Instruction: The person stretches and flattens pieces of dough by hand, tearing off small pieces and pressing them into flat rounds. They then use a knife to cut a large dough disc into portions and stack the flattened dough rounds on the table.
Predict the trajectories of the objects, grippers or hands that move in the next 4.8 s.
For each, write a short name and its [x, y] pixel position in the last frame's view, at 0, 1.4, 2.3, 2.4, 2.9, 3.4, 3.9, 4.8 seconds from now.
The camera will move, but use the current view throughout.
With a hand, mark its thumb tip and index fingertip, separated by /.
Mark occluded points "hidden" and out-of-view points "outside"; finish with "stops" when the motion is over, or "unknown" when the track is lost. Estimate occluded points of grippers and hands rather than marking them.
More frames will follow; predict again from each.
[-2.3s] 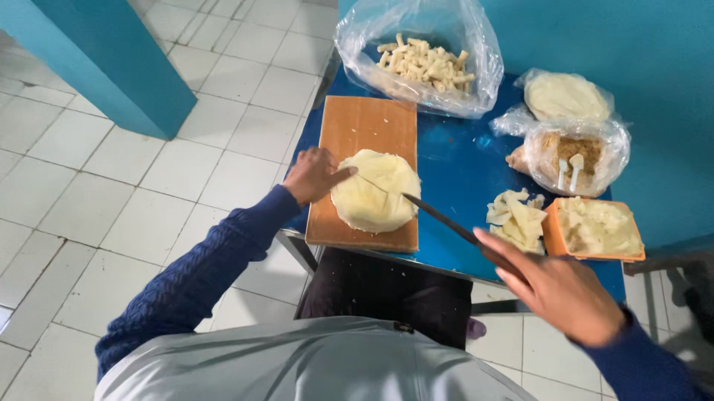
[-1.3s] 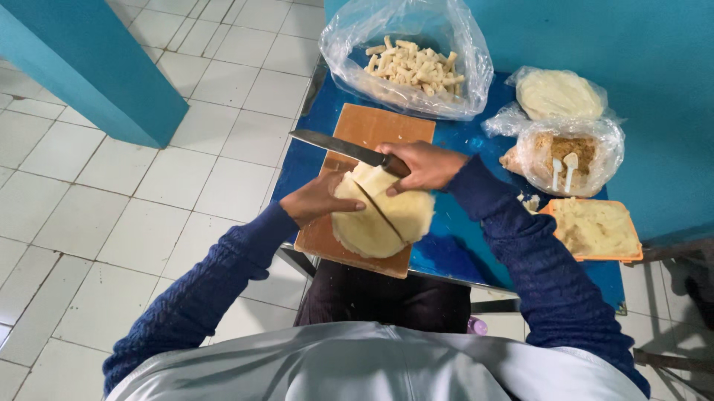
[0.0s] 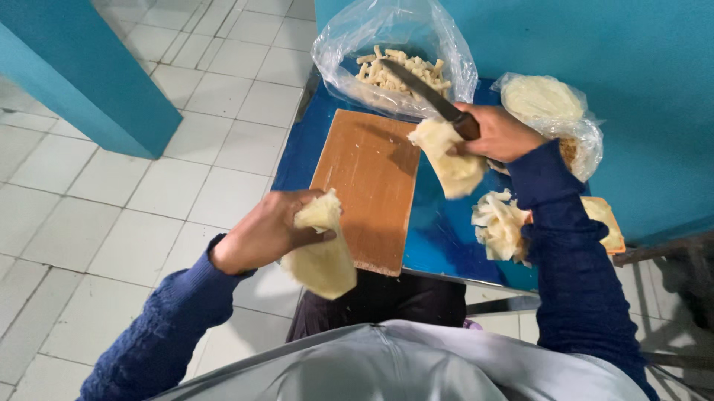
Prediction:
knife with wooden handle: [435, 100] [389, 240] [375, 225] [382, 235] [376, 227] [430, 278] [390, 157] [470, 97]
quarter stack of dough sheets: [327, 273] [345, 220] [343, 226] [344, 227] [341, 226] [347, 225] [355, 223] [393, 145]
quarter stack of dough sheets: [317, 221] [379, 194] [380, 199] [381, 201] [380, 197] [384, 198] [381, 198] [429, 115]
quarter stack of dough sheets: [460, 176] [455, 203] stops
quarter stack of dough sheets: [437, 140] [455, 168] stops
left hand: [333, 235]/[331, 210] [357, 206]/[372, 173] [354, 231]/[381, 198] [357, 231]/[383, 196] [354, 231]/[380, 193] [361, 225]/[383, 183] [362, 224]/[344, 205] [408, 129]/[404, 119]
right hand: [450, 154]/[449, 124] [398, 270]/[404, 247] [391, 239]/[391, 238] [400, 253]/[398, 245] [392, 244]/[391, 237] [448, 312]/[461, 304] [377, 191]/[401, 172] [442, 108]/[438, 97]

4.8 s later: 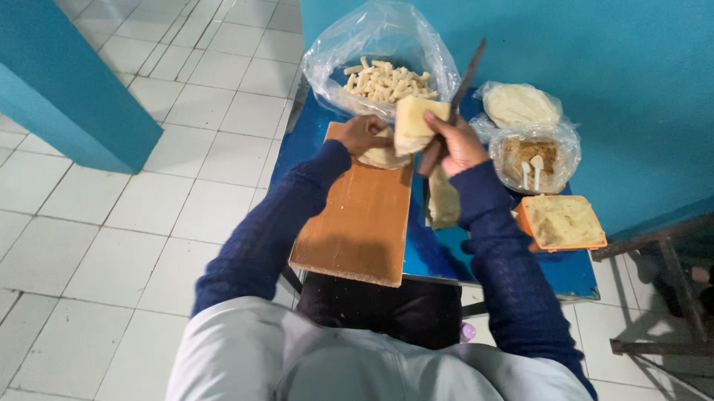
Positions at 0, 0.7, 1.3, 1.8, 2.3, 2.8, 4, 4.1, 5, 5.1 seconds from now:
knife with wooden handle: [455, 105] [453, 140] [468, 162] [491, 195] [401, 250] [391, 236] [381, 226] [381, 227] [452, 213] [445, 212]
quarter stack of dough sheets: [417, 123] [385, 128] stops
quarter stack of dough sheets: [444, 206] [444, 206] [448, 208] [414, 207] [355, 229] [354, 234] [347, 233] [347, 231] [352, 227] [352, 226]
quarter stack of dough sheets: [445, 173] [445, 173] [447, 166] [442, 162] [379, 194] [381, 197] [376, 196] stops
left hand: [396, 137]/[391, 127] [418, 198]/[410, 181] [448, 188]/[425, 168] [400, 205]/[402, 190] [356, 219]/[336, 195] [360, 236]/[378, 197] [347, 232]/[370, 194] [350, 227]/[372, 191] [352, 223]/[330, 209] [354, 224]/[334, 206]
right hand: [429, 116]/[424, 106] [429, 134]/[436, 134] [445, 181]/[456, 185] [441, 189]/[444, 184] [405, 256]/[407, 240] [408, 261]/[415, 253] [374, 242]/[386, 236] [376, 240]/[386, 235] [440, 222]/[455, 196] [420, 205]/[431, 185]

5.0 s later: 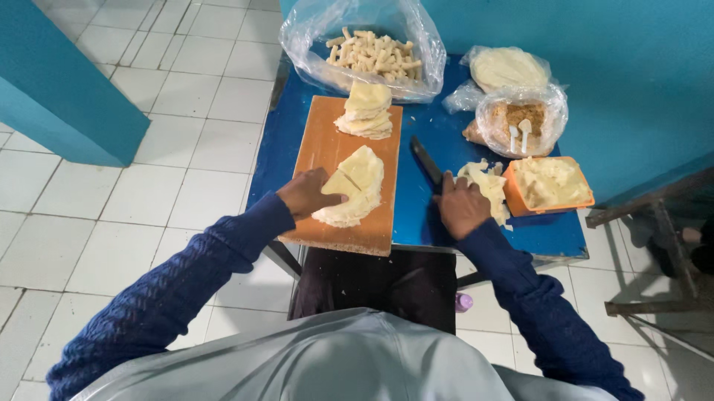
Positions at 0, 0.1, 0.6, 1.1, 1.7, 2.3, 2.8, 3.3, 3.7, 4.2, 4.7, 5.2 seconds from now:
quarter stack of dough sheets: [344, 204] [344, 203] [350, 202] [340, 185] [336, 158] stops
quarter stack of dough sheets: [366, 168] [366, 168] [363, 162] [399, 133] [376, 147] stops
clear plastic bag: [508, 70] [508, 70] [508, 70] [508, 70] [508, 70] [504, 77] [525, 51] [482, 9] [356, 162] [307, 207] [266, 210] [264, 222]
stack of round dough sheets: [509, 70] [509, 70] [509, 70] [509, 70] [509, 70] [509, 70] [502, 61] [464, 59] [451, 45] [452, 41] [481, 121] [414, 196]
left hand: [344, 201]/[322, 189] [347, 202]/[326, 185] [351, 213]/[334, 188] [339, 186]/[343, 168] [334, 160]/[327, 154] [324, 153]/[315, 126] [345, 178]/[347, 157] [483, 116]/[419, 43] [323, 186]/[330, 164] [265, 217]/[279, 205] [224, 208]/[258, 193] [220, 203]/[285, 195]
right hand: [433, 195]/[446, 168] [412, 179]/[422, 158] [355, 176]/[368, 147] [395, 132]/[400, 113] [402, 143]/[414, 124] [532, 76]/[544, 98] [587, 0]/outside outside [452, 84]/[455, 56] [447, 45]/[456, 12] [506, 148]/[513, 123] [371, 165]/[350, 143]

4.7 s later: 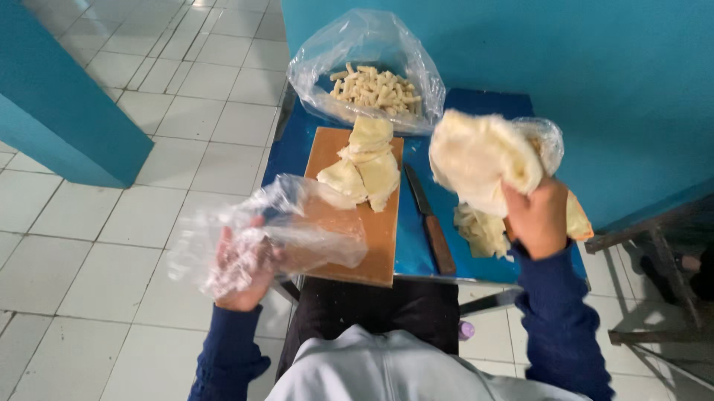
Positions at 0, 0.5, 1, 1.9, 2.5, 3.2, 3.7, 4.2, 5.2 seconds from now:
quarter stack of dough sheets: [366, 153] [366, 153] [366, 153] [366, 153] [361, 148] [342, 184] [344, 187] [345, 189] hidden
quarter stack of dough sheets: [371, 133] [371, 133] [371, 133] [371, 133] [360, 130] [349, 165] [324, 185] [343, 177] hidden
quarter stack of dough sheets: [341, 183] [342, 183] [361, 147] [334, 223] [334, 223] [334, 223] [334, 223] [334, 223] hidden
quarter stack of dough sheets: [380, 178] [380, 178] [380, 178] [380, 178] [380, 178] [380, 178] [380, 178] [377, 163] hidden
clear plastic bag: [268, 236] [266, 249] [266, 232] [332, 226] [340, 220] [331, 199] [328, 199] [338, 202] [344, 204]
stack of round dough sheets: [482, 159] [436, 224] stops
left hand: [226, 233]/[260, 219] [223, 229]/[287, 222] [214, 209]/[292, 203] [297, 178]/[296, 159] [308, 183]/[339, 152] [313, 141]/[358, 111] [324, 145]/[326, 125] [317, 140]/[315, 138] [359, 211]/[364, 193]
right hand: [504, 179]/[510, 155] [373, 192]/[352, 171] [371, 168]/[365, 126] [382, 186]/[372, 177] [346, 134]/[365, 113] [349, 160]/[365, 150] [333, 169]/[339, 164] [374, 172]/[379, 150] [382, 181]/[396, 152]

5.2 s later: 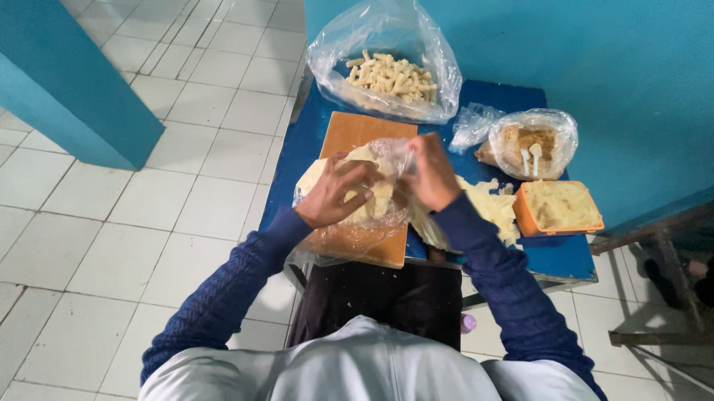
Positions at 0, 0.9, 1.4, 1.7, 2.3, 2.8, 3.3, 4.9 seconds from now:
clear plastic bag: [355, 189] [353, 183] [456, 123] [499, 71] [490, 91] [493, 96] stops
left hand: [369, 197]/[375, 180] [339, 211]/[341, 192] [444, 107]/[436, 104] [494, 74]/[493, 74] [456, 131]/[464, 125] [350, 197]/[359, 181] [462, 102]/[467, 84] [564, 334]/[569, 281]
right hand: [393, 170]/[408, 141] [381, 211]/[358, 186] [483, 115]/[474, 92] [511, 81]/[500, 69] [535, 87]/[531, 67] [502, 114]/[494, 116] [479, 107]/[480, 104] outside

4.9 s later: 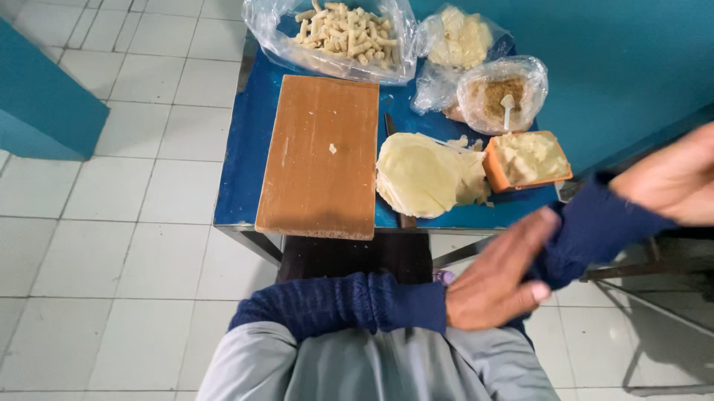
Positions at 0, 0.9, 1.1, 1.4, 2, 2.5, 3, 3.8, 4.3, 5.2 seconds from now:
stack of round dough sheets: [418, 175] [426, 132] [383, 150] [331, 159] [334, 170] [334, 175] [339, 171] [345, 172] [270, 136] [349, 168]
stack of round dough sheets: hidden hidden hidden hidden hidden hidden [382, 169] [411, 149] [494, 93] [436, 150]
small dough scrap: hidden hidden hidden [401, 157] [397, 158] [434, 145] [434, 145] [434, 145] [434, 145] hidden
left hand: [537, 286]/[540, 234] [370, 145]/[400, 147] [348, 149]/[367, 133] [287, 165]/[311, 143] [301, 174]/[307, 152] [304, 177]/[305, 155] [338, 187]/[330, 157] [328, 176]/[336, 150] [248, 147]/[257, 122] [325, 180]/[334, 165]
right hand: outside [429, 151]/[424, 134] [402, 188]/[406, 153] [408, 199]/[412, 165] [411, 152]/[405, 140] [444, 152]/[442, 135] [385, 177]/[378, 172] [429, 153]/[420, 138] [515, 113]/[514, 101] [356, 188]/[357, 175]

